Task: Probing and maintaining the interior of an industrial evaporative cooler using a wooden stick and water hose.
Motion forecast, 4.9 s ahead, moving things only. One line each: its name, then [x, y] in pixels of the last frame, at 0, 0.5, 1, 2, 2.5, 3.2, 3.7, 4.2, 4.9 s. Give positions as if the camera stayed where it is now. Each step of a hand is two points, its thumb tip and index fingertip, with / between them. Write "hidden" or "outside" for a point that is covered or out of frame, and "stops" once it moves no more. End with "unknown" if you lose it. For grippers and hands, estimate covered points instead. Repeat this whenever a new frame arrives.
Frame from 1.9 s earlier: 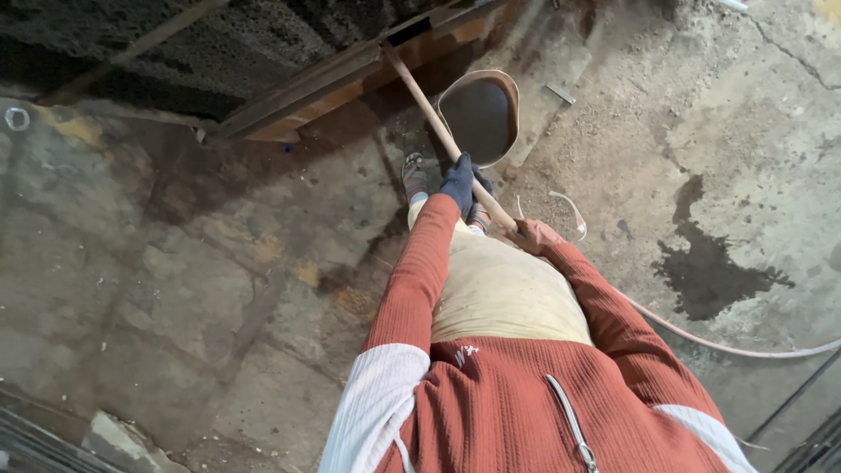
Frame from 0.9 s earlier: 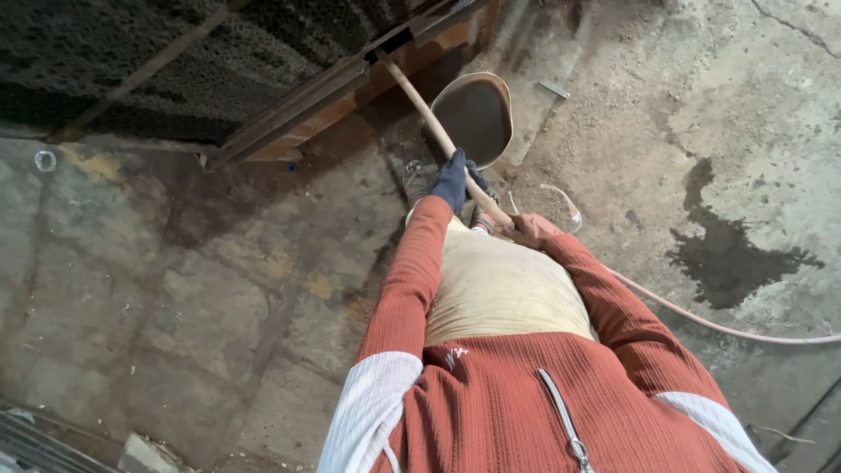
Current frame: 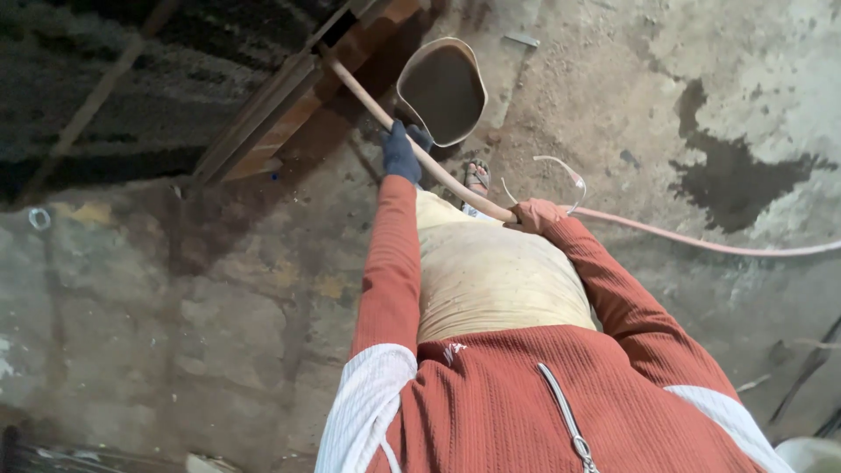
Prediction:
pink water hose: [470, 197] [470, 207] [472, 212] [473, 221] [473, 219] [485, 208] [484, 209] [494, 209] [493, 210]
left hand: [396, 120]/[401, 122] [386, 124]/[395, 127] [374, 120]/[389, 123] [360, 124]/[373, 126] [357, 121]/[369, 121] [404, 149]/[425, 149] [415, 157]/[432, 162] stops
right hand: [505, 227]/[508, 219] [508, 236]/[510, 227] [517, 246]/[522, 236] [530, 257]/[535, 250] [529, 256]/[534, 247] [526, 246]/[531, 234] [525, 240]/[530, 232] [530, 237]/[534, 226] [527, 237]/[534, 224]

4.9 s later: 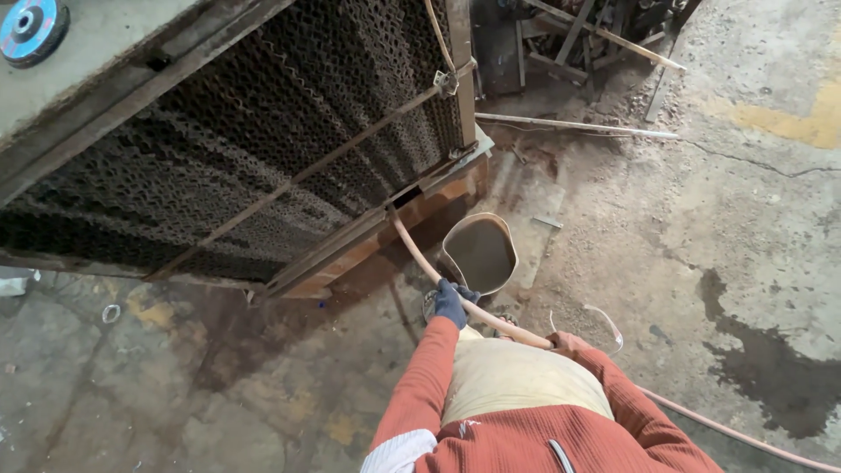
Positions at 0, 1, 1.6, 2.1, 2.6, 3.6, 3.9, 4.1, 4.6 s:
right hand: [538, 356]/[545, 347] [538, 353]/[543, 349] [538, 352]/[544, 349] [538, 351]/[544, 349] [537, 351]/[545, 347] [540, 352]/[541, 347] [543, 346]/[546, 341] [548, 344]/[551, 339] [549, 343]/[554, 336]

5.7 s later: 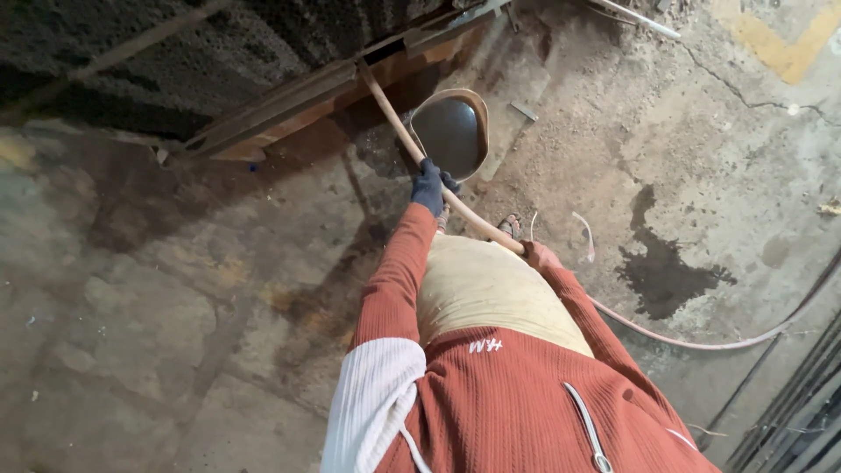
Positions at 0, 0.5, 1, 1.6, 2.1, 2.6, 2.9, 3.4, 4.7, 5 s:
left hand: [427, 158]/[438, 169] [427, 164]/[434, 174] [417, 173]/[433, 187] [409, 170]/[429, 186] [410, 169]/[428, 184] [409, 171]/[428, 186] [410, 171]/[427, 184] [412, 167]/[428, 180] [419, 171]/[435, 187] [422, 171]/[437, 187]
right hand: [513, 255]/[515, 247] [512, 259]/[514, 250] [505, 267]/[510, 262] [505, 265]/[507, 260] [502, 264]/[505, 257] [501, 267]/[502, 260] [504, 268]/[505, 261] [513, 266]/[511, 263] stops

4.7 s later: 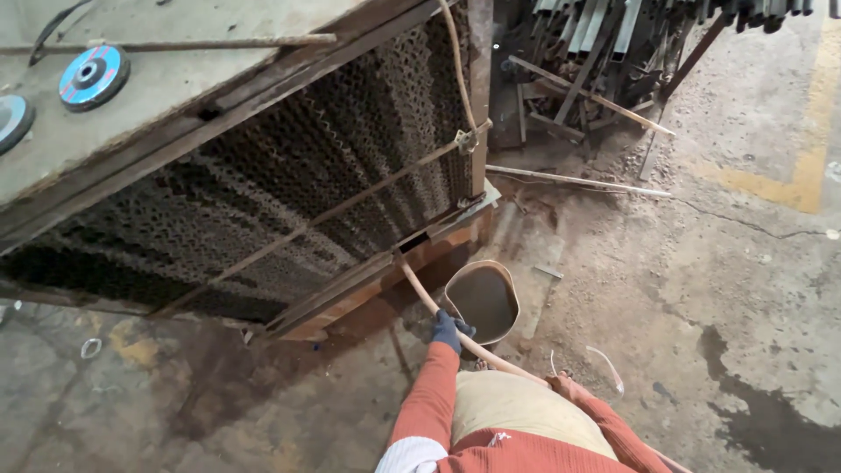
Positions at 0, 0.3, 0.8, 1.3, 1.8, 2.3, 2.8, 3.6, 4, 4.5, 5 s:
pink water hose: [499, 363] [502, 364] [505, 364] [508, 364] [509, 360] [510, 360] [509, 359] [507, 352] [506, 348] stops
left hand: [439, 308]/[454, 319] [441, 308]/[455, 319] [442, 307]/[458, 319] [443, 306]/[459, 318] [444, 304]/[459, 315] [442, 304]/[456, 313] [441, 302]/[456, 312] [443, 292]/[459, 303] [441, 290]/[455, 300] stops
right hand: [542, 389]/[542, 389] [548, 389]/[549, 388] [548, 389]/[549, 386] [550, 387]/[551, 384] [550, 382]/[550, 377] [552, 378]/[552, 378] [547, 379]/[550, 377] [543, 376]/[548, 373] [544, 370]/[548, 366] [538, 362]/[541, 359] [541, 357]/[541, 357]

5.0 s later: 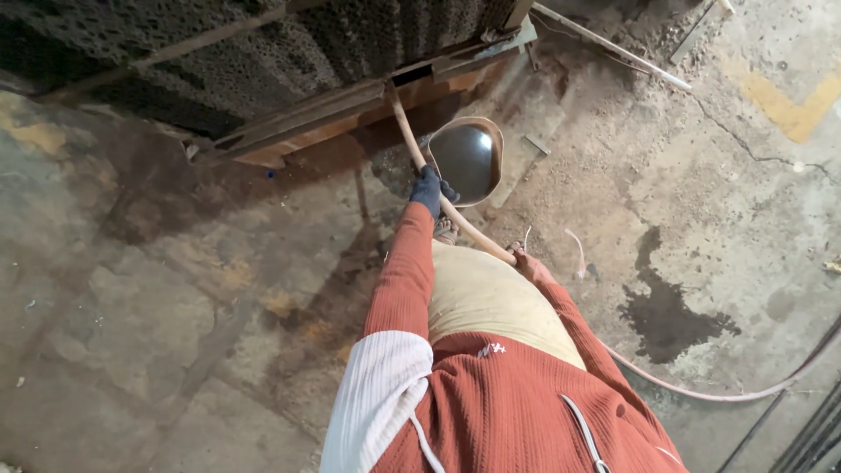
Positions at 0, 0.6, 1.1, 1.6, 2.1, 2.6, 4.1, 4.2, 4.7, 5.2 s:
pink water hose: [478, 236] [481, 234] [478, 233] [479, 232] [468, 226] [474, 229] [477, 231] [468, 244] [462, 250] [464, 252]
left hand: [426, 163]/[439, 177] [429, 159]/[441, 175] [427, 158]/[438, 173] [428, 155]/[440, 169] [420, 149]/[433, 165] [426, 157]/[434, 169] [429, 157]/[440, 172] [428, 170]/[436, 179] [418, 175]/[427, 189] [417, 179]/[426, 193]
right hand: [509, 259]/[509, 258] [510, 259]/[511, 258] [508, 260]/[511, 257] [506, 258]/[511, 253] [500, 254]/[505, 251] [503, 259]/[507, 256] [501, 265]/[502, 257] [501, 271]/[504, 263] [492, 278]/[496, 276] [493, 281]/[497, 281]

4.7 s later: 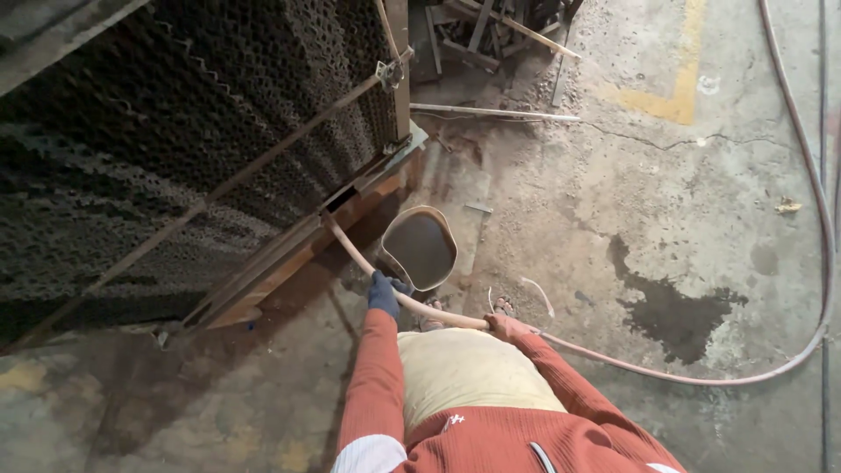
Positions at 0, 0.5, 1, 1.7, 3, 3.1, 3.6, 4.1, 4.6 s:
pink water hose: [444, 317] [445, 318] [443, 319] [439, 323] [443, 322] [443, 323] [443, 319] [442, 316] [445, 295]
left hand: [376, 269]/[388, 277] [376, 272]/[389, 281] [376, 273]/[389, 280] [374, 276]/[389, 285] [375, 277]/[391, 284] [375, 276]/[391, 284] [376, 274]/[391, 282] [373, 273]/[389, 280] [376, 254]/[391, 259]
right hand: [483, 330]/[486, 327] [483, 333]/[487, 331] [479, 333]/[484, 330] [477, 339]/[482, 333] [478, 339]/[486, 334] [478, 339]/[485, 333] [480, 335]/[486, 331] [479, 332]/[484, 327] [485, 311]/[487, 308]

